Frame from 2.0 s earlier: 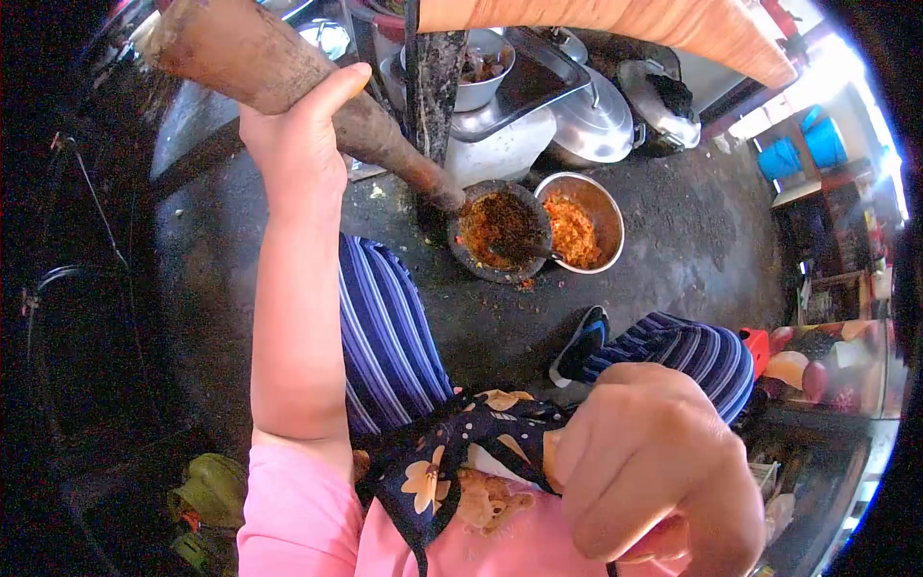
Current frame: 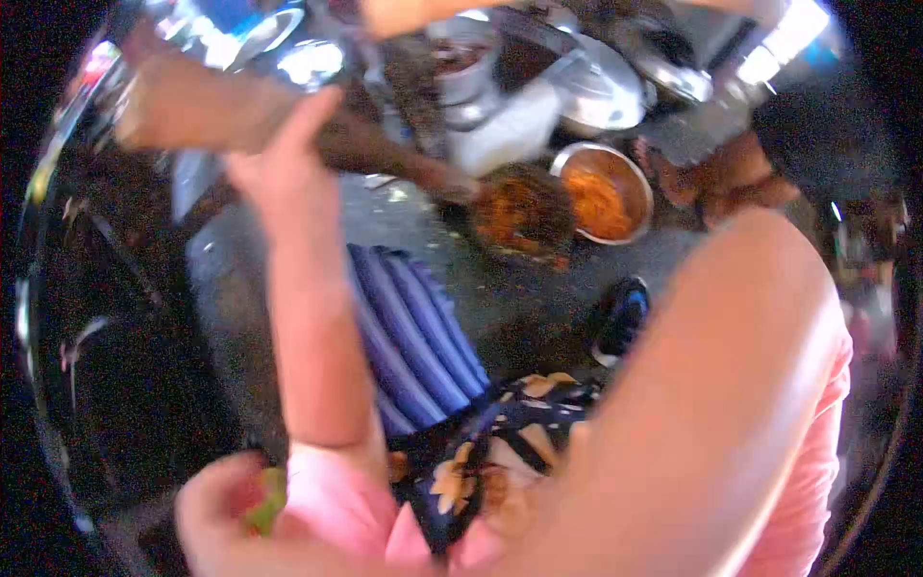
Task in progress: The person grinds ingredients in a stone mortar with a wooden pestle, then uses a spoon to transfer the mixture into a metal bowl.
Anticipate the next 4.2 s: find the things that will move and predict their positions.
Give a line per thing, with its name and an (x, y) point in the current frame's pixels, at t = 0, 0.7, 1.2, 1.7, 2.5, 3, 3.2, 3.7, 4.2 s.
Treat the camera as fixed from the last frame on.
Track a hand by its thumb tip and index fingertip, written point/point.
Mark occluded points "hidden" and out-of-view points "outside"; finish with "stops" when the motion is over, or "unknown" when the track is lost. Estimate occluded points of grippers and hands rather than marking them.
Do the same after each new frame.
long wooden pestle: (306, 127) (273, 124) (315, 131) (281, 131) (288, 124) (299, 106) (298, 103) (296, 110) (299, 113)
metal spoon: (555, 224) (555, 224) (555, 224) (555, 224) (558, 221) (530, 213) (514, 206) (540, 201) (542, 204)
left hand: (337, 123)/(315, 108) (294, 84)/(248, 82) (319, 97)/(275, 79) (305, 92)/(256, 87) (319, 96)/(276, 88) (337, 79)/(293, 67) stops
right hand: (442, 576)/(421, 556) outside/(369, 565) (444, 570)/(442, 547) (409, 545)/(412, 525) (570, 220)/(579, 202) (546, 218)/(546, 215) (537, 199)/(540, 196) (555, 195)/(554, 197) (554, 203)/(555, 202)

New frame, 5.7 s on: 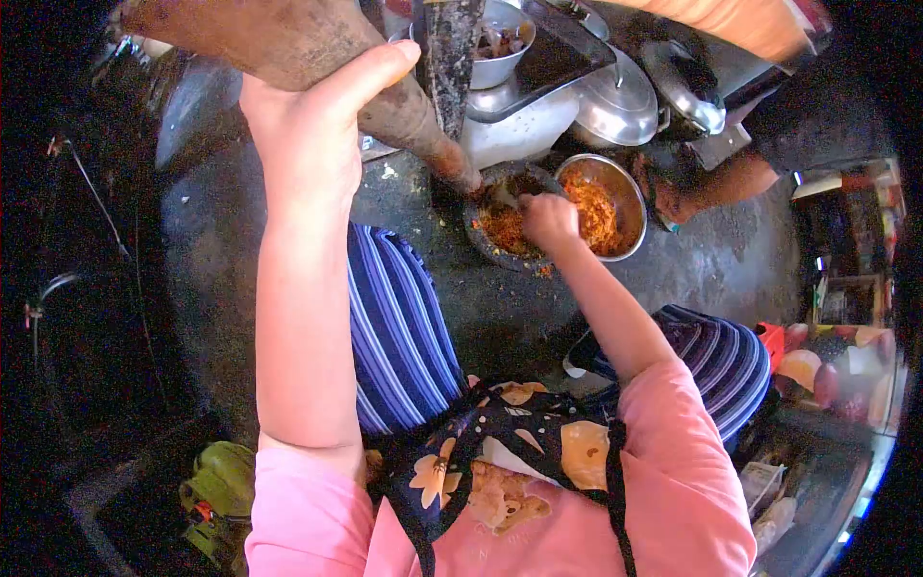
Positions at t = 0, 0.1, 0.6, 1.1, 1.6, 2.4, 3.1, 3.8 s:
long wooden pestle: (339, 69) (338, 69) (333, 71) (329, 74) (340, 70) (348, 72) (354, 78) (350, 95)
metal spoon: (512, 199) (507, 217) (526, 190) (537, 218) (526, 231) (536, 248) (600, 185) (520, 229)
right hand: (530, 223)/(533, 221) (527, 228)/(531, 227) (544, 202)/(540, 199) (548, 223)/(547, 220) (541, 243)/(538, 240) (564, 261)/(555, 255) (614, 213)/(615, 207) (534, 239)/(533, 237)

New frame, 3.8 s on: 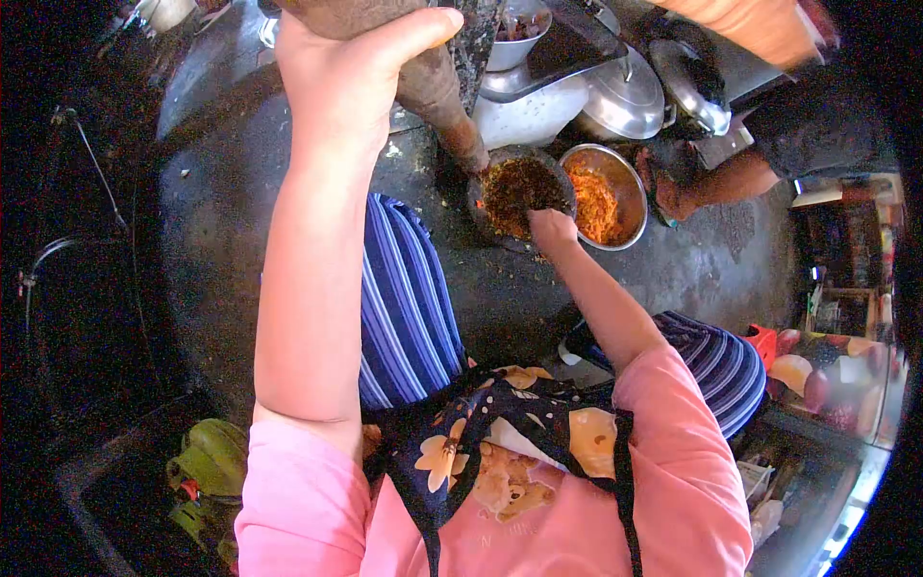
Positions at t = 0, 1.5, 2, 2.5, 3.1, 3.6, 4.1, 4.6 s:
long wooden pestle: (392, 40) (397, 36) (388, 37) (387, 41) (376, 28) stops
metal spoon: (525, 211) (617, 191) (557, 198) (542, 219) (550, 215) (531, 222) (617, 174) (569, 199)
left hand: (455, 9)/outside (451, 10)/outside (450, 9)/outside (446, 15)/outside (431, 16)/outside (435, 11)/outside (431, 17)/outside (439, 22)/outside
right hand: (538, 222)/(537, 220) (627, 211)/(624, 209) (579, 218)/(574, 211) (562, 221)/(565, 226) (559, 223)/(563, 224) (546, 240)/(545, 240) (630, 208)/(626, 205) (581, 205)/(584, 206)

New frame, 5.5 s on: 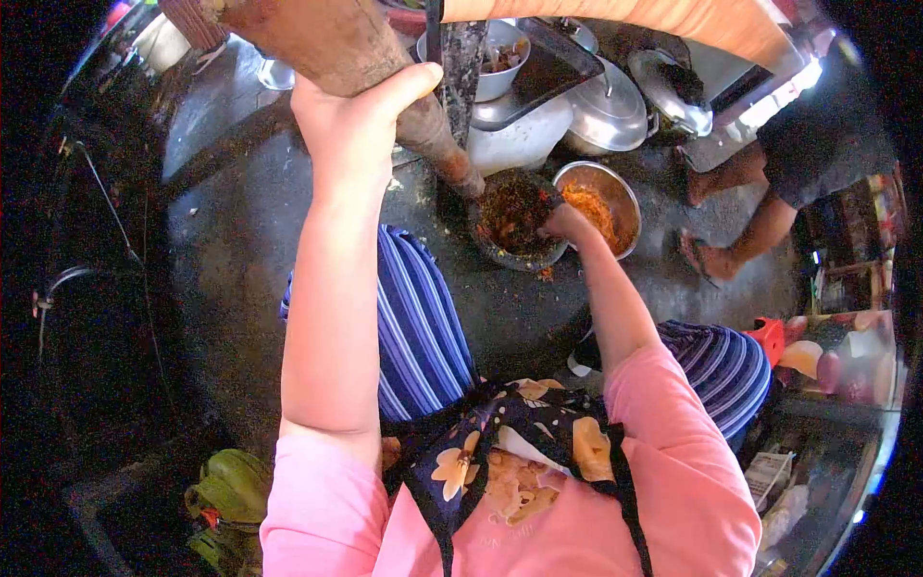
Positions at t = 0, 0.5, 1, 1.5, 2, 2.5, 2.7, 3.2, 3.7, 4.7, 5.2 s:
metal spoon: (537, 231) (548, 199) (560, 204) (609, 203) (581, 204) (507, 202) (529, 205) (520, 208) (519, 229) (530, 223) (514, 237)
right hand: (547, 230)/(552, 227) (567, 193)/(573, 195) (565, 212)/(574, 214) (621, 223)/(620, 215) (599, 224)/(600, 215) (523, 213)/(524, 212) (549, 212)/(551, 210) (532, 214)/(535, 212) (527, 232)/(529, 233) (543, 230)/(540, 227) (532, 247)/(533, 247)

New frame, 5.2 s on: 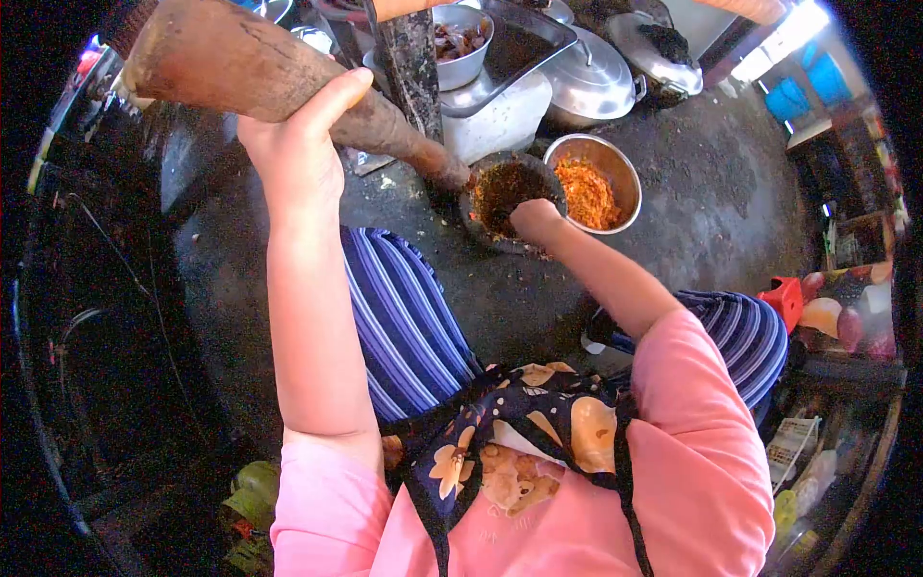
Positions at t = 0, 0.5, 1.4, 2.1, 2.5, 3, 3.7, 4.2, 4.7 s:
long wooden pestle: (306, 95) (311, 89) (311, 98) (310, 96) (320, 97) (366, 103) (494, 101) (487, 83) (515, 86)
metal spoon: (506, 221) (530, 206) (520, 205) (589, 173) (493, 207) (603, 184) (595, 213) (595, 220) (595, 220)
left hand: (362, 79)/(307, 45) (370, 75)/(316, 41) (363, 76)/(304, 44) (360, 74)/(302, 44) (374, 75)/(320, 46) (424, 85)/(364, 49) (526, 99)/(507, 77) (512, 53)/(474, 43) (573, 112)/(546, 82)
right hand: (526, 229)/(527, 229) (556, 211)/(549, 208) (547, 214)/(542, 208) (608, 195)/(608, 188) (506, 209)/(507, 214) (611, 202)/(606, 190) (588, 229)/(592, 227) (610, 237)/(610, 248) (613, 233)/(604, 240)

